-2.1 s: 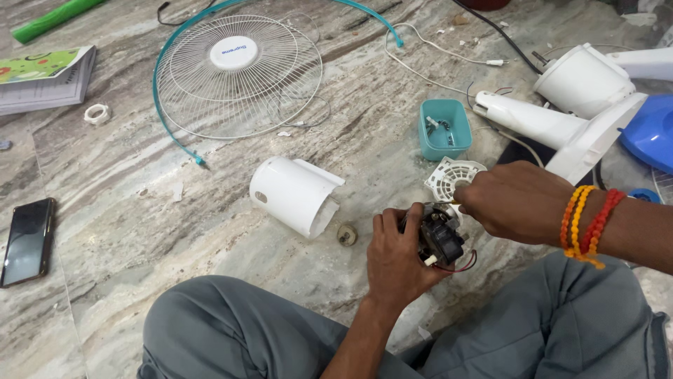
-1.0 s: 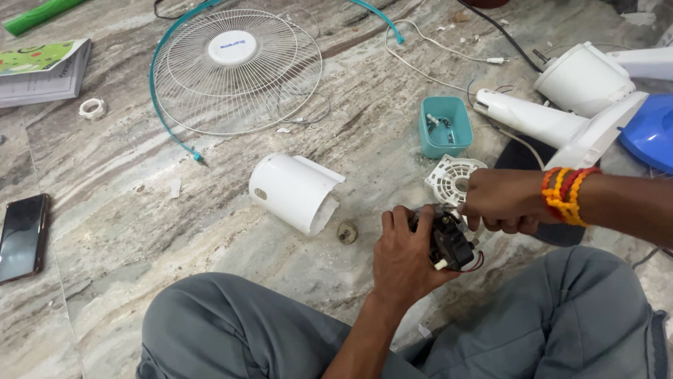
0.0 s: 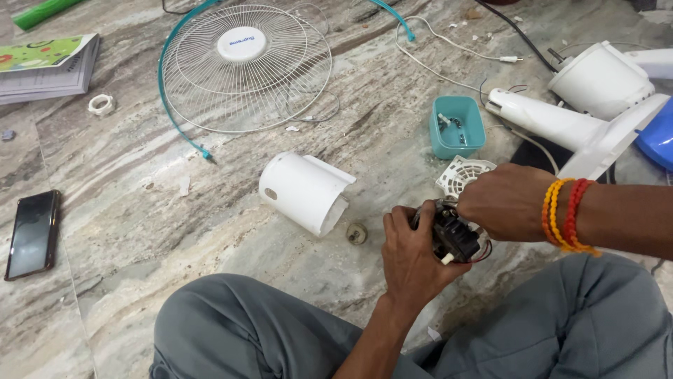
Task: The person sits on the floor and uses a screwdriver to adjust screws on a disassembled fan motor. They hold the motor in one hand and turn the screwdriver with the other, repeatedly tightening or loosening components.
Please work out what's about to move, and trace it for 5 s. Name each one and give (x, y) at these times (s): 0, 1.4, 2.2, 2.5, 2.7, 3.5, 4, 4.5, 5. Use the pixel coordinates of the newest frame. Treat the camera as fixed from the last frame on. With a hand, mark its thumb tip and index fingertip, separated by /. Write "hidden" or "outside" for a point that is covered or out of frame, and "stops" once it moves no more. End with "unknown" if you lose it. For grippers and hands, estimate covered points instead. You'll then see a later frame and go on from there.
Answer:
black fan motor: (451, 233) (452, 232) (455, 233) (461, 238) (468, 240) (460, 237) stops
yellow screwdriver: hidden hidden hidden (480, 204) (506, 199) (496, 223) stops
left hand: (472, 264)/(434, 205) (471, 265)/(434, 206) (472, 269)/(437, 204) (475, 267)/(446, 207) (475, 278)/(447, 209) (464, 269)/(445, 205) (468, 269)/(442, 206) stops
right hand: (492, 218)/(493, 215) (480, 221)/(485, 217) (488, 210)/(502, 209) (493, 218)/(490, 200) (516, 217)/(523, 197) (511, 238)/(512, 233) (504, 237)/(508, 235) stops

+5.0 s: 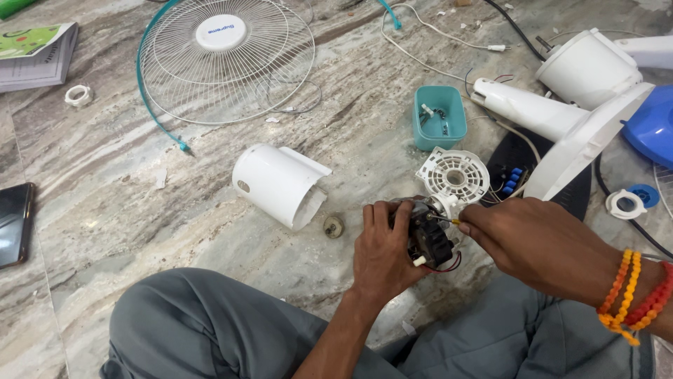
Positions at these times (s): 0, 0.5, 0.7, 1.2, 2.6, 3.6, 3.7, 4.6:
right hand: (462, 234)/(470, 229) (453, 231)/(484, 246) (456, 231)/(481, 245) (444, 231)/(456, 242) (441, 236)/(466, 245) (454, 233)/(484, 239) (447, 229)/(462, 227) (446, 236)/(466, 230)

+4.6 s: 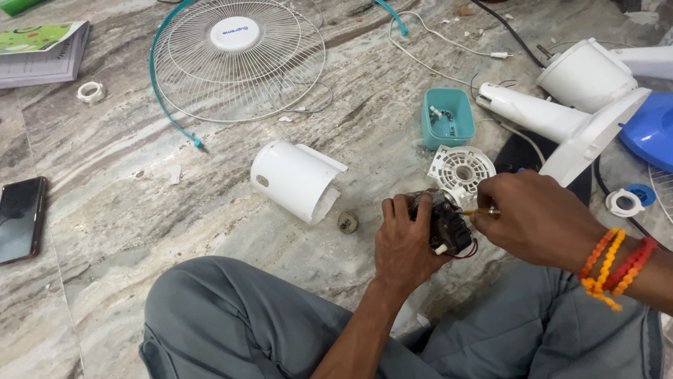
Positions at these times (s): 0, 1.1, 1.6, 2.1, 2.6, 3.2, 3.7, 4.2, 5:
right hand: (472, 220)/(490, 216) (470, 218)/(501, 233) (471, 220)/(492, 220) (473, 216)/(496, 222) (475, 213)/(498, 218) (469, 213)/(488, 208) (475, 216)/(486, 212) (474, 217)/(499, 223) (477, 211)/(504, 229)

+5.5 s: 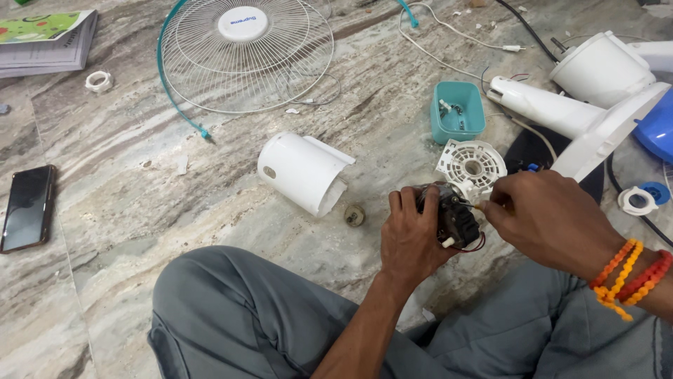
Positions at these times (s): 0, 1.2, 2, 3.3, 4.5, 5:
yellow screwdriver: (481, 206) (471, 186) (474, 181) stops
right hand: (481, 210)/(508, 221) (457, 200)/(474, 203) (459, 198)/(470, 204) stops

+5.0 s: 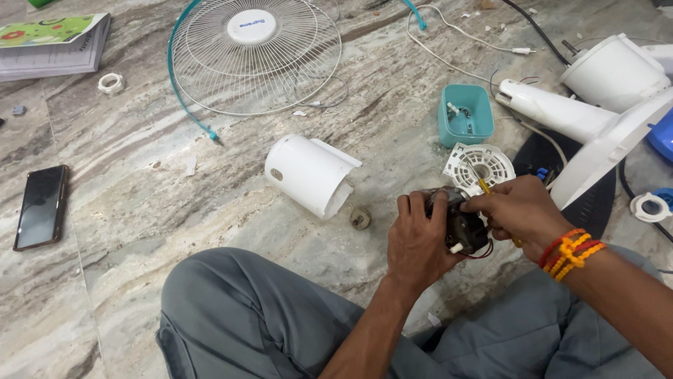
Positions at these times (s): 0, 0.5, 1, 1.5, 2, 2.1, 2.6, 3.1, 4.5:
black fan motor: (461, 221) (459, 215) (424, 198) (441, 208) (449, 210) stops
yellow screwdriver: (485, 187) (531, 189) (467, 241) (475, 245) (476, 178) (469, 178) (463, 180) (457, 177) (475, 203)
left hand: (469, 254)/(443, 193) (473, 247)/(444, 188) (444, 225)/(404, 174) (454, 237)/(423, 180) (453, 240)/(432, 182) stops
right hand: (466, 204)/(478, 212) (504, 199)/(510, 202) (458, 251)/(456, 247) (465, 252)/(469, 251) (461, 192)/(470, 198) (457, 193)/(466, 202) (458, 197)/(469, 198) (446, 196)/(474, 197) (472, 205)/(491, 216)

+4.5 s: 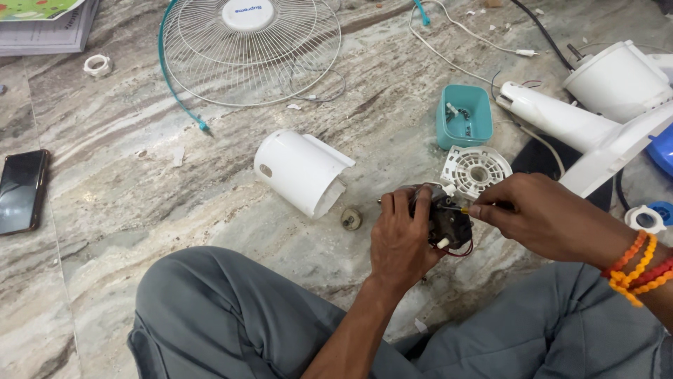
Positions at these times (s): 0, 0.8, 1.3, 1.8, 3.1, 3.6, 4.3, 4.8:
right hand: (466, 212)/(484, 223) (463, 212)/(499, 238) (462, 208)/(498, 236) (457, 214)/(484, 228) (467, 212)/(502, 225) (465, 216)/(475, 187) (472, 216)/(485, 209) (468, 218)/(489, 212)

